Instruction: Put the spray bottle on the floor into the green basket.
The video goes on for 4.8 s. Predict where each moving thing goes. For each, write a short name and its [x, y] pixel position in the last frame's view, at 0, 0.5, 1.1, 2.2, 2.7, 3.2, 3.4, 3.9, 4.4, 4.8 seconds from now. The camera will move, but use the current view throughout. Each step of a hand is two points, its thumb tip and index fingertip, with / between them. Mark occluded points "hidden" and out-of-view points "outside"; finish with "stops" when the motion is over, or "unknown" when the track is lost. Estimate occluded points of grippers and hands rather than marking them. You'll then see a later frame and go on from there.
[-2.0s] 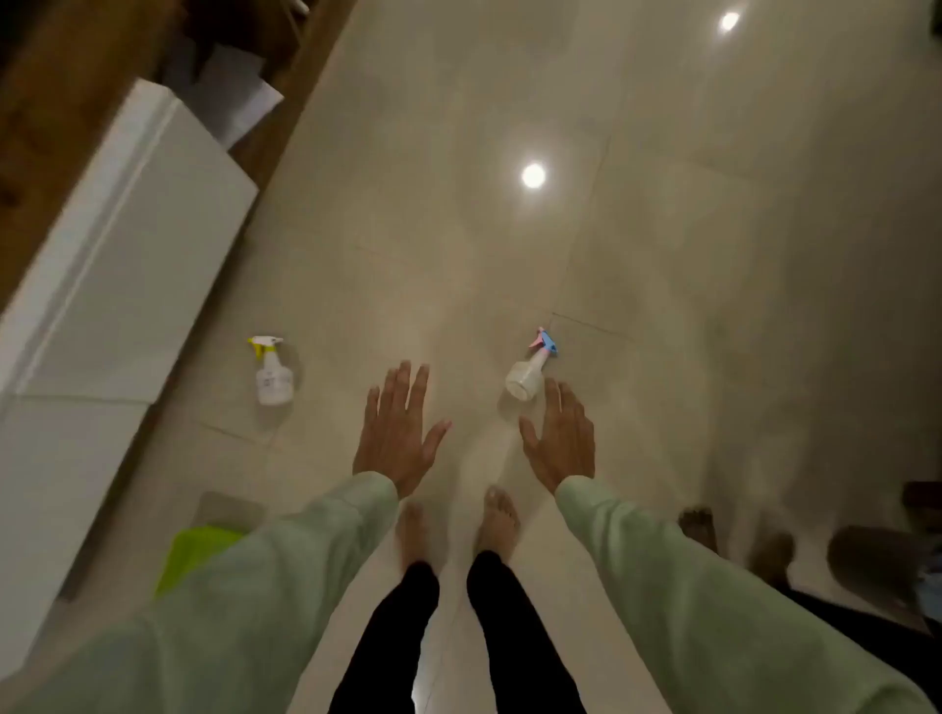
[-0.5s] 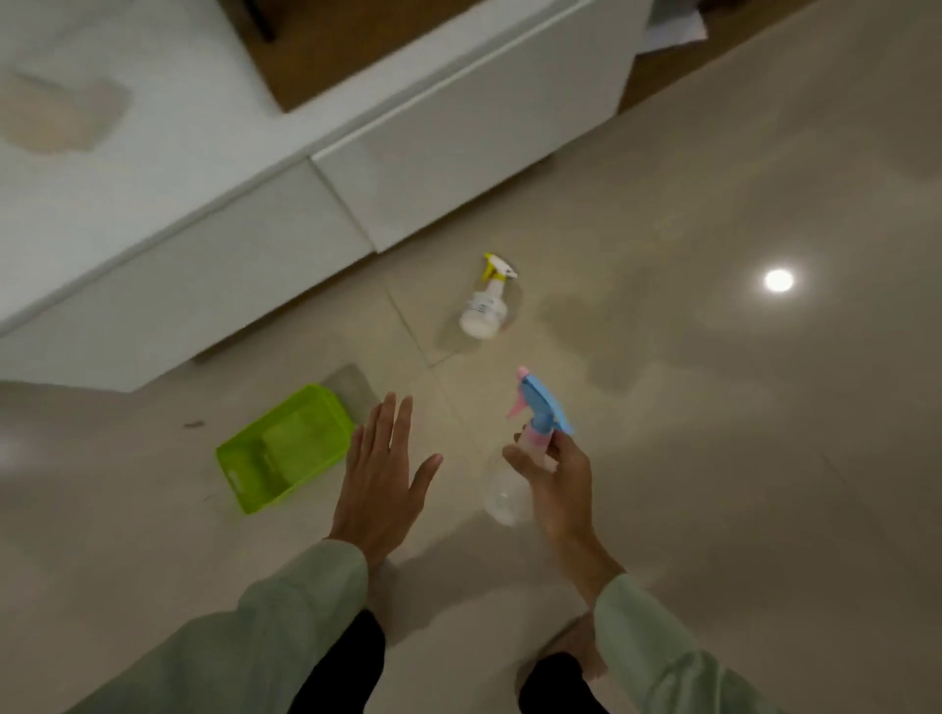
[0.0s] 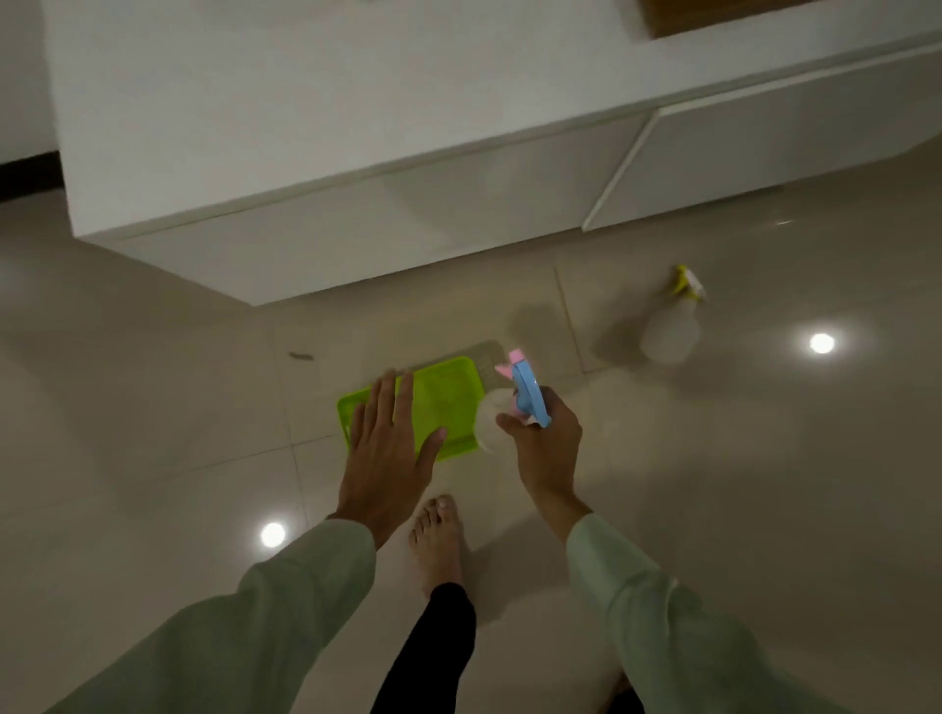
spray bottle with blue and pink trigger: [508, 409] [436, 386] stops
spray bottle with yellow and white trigger: [674, 324] [674, 324] [674, 324] [674, 324] [673, 327] [660, 324] [617, 309] [377, 371] [371, 411] [371, 413]
left hand: [441, 425]/[403, 372] [401, 391]/[372, 351] [402, 388]/[374, 348] [629, 326]/[603, 276] [654, 301]/[633, 264] [613, 306]/[584, 267] [553, 306]/[515, 263] [303, 403]/[258, 360] [317, 416]/[287, 381] [314, 416]/[287, 383]
right hand: [498, 422]/[512, 404] [435, 393]/[436, 385] [437, 399]/[442, 388] [688, 323]/[727, 303] [681, 298]/[685, 314] [647, 305]/[659, 297] [618, 281]/[620, 270] [365, 372]/[384, 341] [362, 424]/[366, 404] [365, 433]/[367, 411]

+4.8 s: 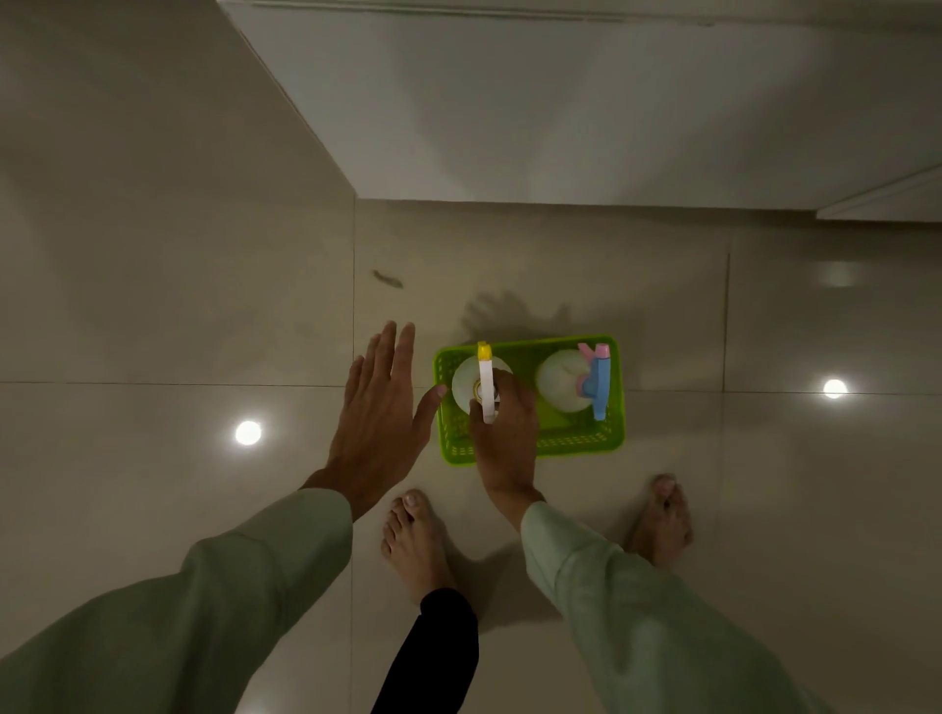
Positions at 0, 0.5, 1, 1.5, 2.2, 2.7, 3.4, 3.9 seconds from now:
spray bottle with white trigger and red collar: outside outside outside outside outside [786, 334] [547, 439] [536, 426]
left hand: [440, 383]/[405, 325] [452, 376]/[418, 292] unknown
right hand: [475, 409]/[484, 381] [511, 424]/[539, 357] unknown

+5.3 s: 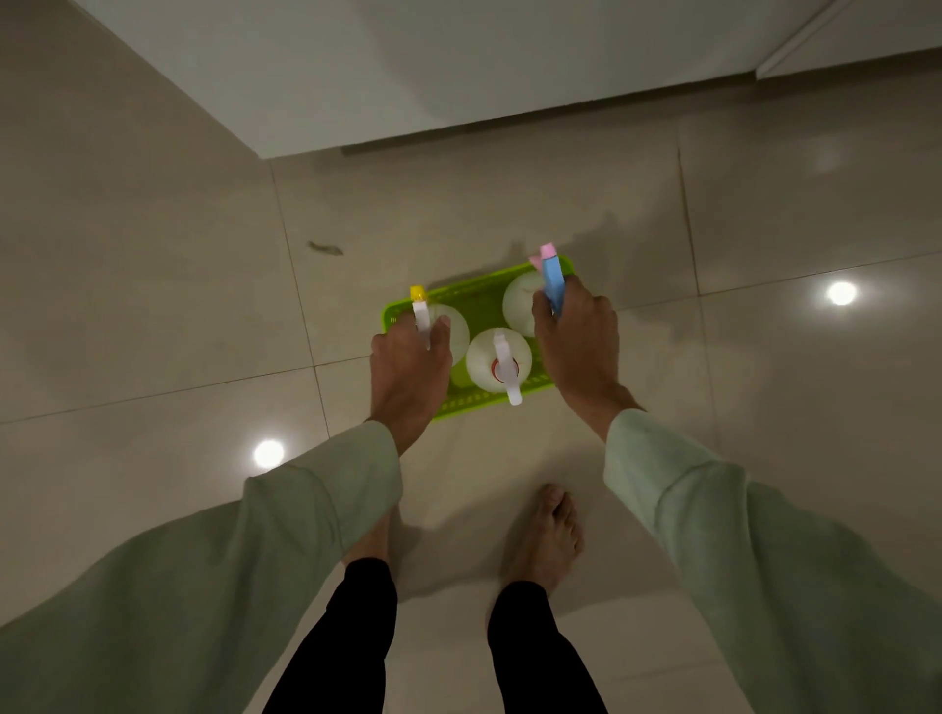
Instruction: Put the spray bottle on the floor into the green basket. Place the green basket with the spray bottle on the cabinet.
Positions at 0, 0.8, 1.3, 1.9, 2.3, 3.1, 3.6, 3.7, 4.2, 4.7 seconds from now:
spray bottle with blue and pink trigger: [536, 297] [537, 297] outside stops
spray bottle with yellow and white trigger: [437, 330] [438, 329] outside stops
green plastic basket: [487, 333] [487, 333] [487, 333] [489, 338] [496, 330] hidden outside outside outside outside
left hand: [438, 313]/[427, 334] [439, 307]/[429, 335] [395, 343]/[373, 342] [410, 391]/[402, 370] [380, 384]/[390, 356] unknown
right hand: [549, 290]/[561, 295] [533, 298]/[565, 280] [573, 355]/[581, 353] [587, 359]/[573, 332] [620, 370]/[595, 343] unknown

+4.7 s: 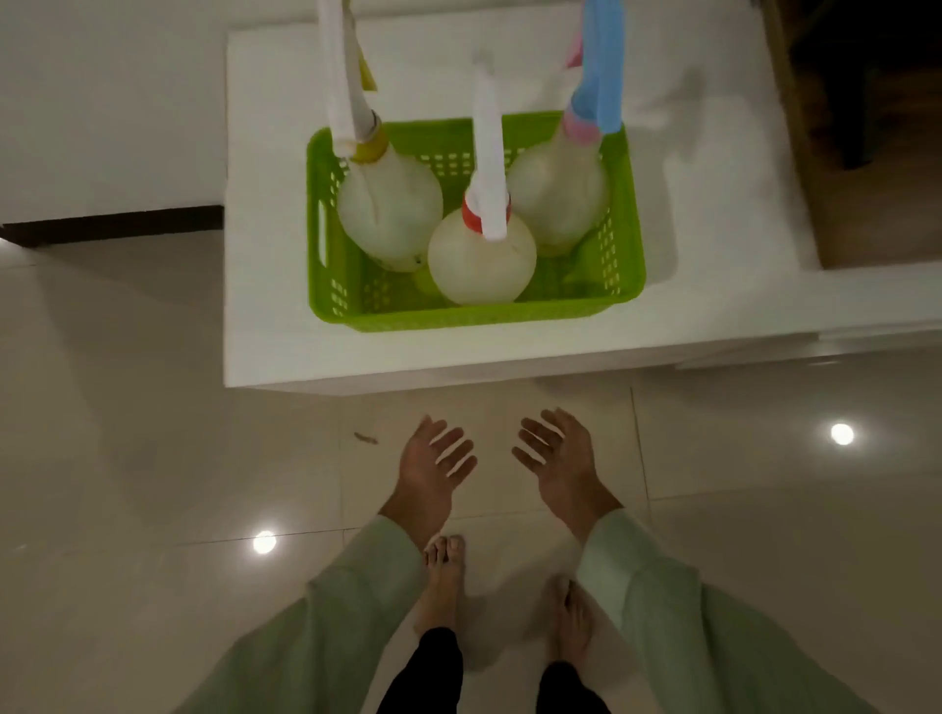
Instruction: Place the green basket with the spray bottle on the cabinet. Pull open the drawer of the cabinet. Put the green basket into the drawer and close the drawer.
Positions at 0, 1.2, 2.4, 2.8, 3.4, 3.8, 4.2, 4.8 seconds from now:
green plastic basket: [475, 228] [475, 228] [475, 228] [475, 228] [503, 288] [561, 497] [552, 503] [535, 503]
white cabinet drawer: [493, 375] [534, 429] [553, 571] stops
left hand: [435, 417]/[453, 425] [501, 476]/[497, 433] [469, 533]/[464, 496] [369, 277]/[320, 225] [329, 353]/[325, 292] [387, 562]/[389, 502] [434, 531]/[428, 502] [446, 520]/[438, 506]
right hand: [550, 413]/[535, 415] [557, 468]/[553, 424] [621, 466]/[615, 472] [616, 240]/[647, 208] [678, 338]/[642, 283] [719, 525]/[699, 457] [671, 522]/[652, 487] [624, 501]/[616, 484]

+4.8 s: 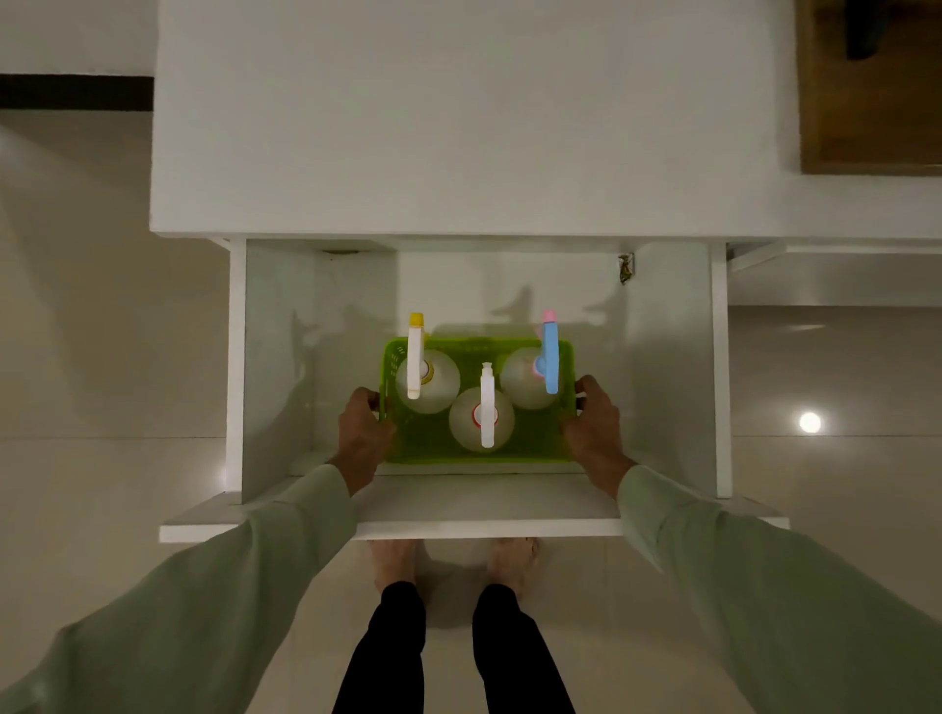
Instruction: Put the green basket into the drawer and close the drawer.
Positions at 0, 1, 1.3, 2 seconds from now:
white cabinet drawer: [478, 474] [477, 482] [475, 448] [475, 284]
left hand: [393, 421]/[386, 406] [436, 530]/[465, 491] [428, 498]/[461, 458] [445, 287]/[443, 194]
right hand: [571, 417]/[566, 401] [540, 526]/[510, 494] [552, 504]/[523, 479] [559, 287]/[521, 192]

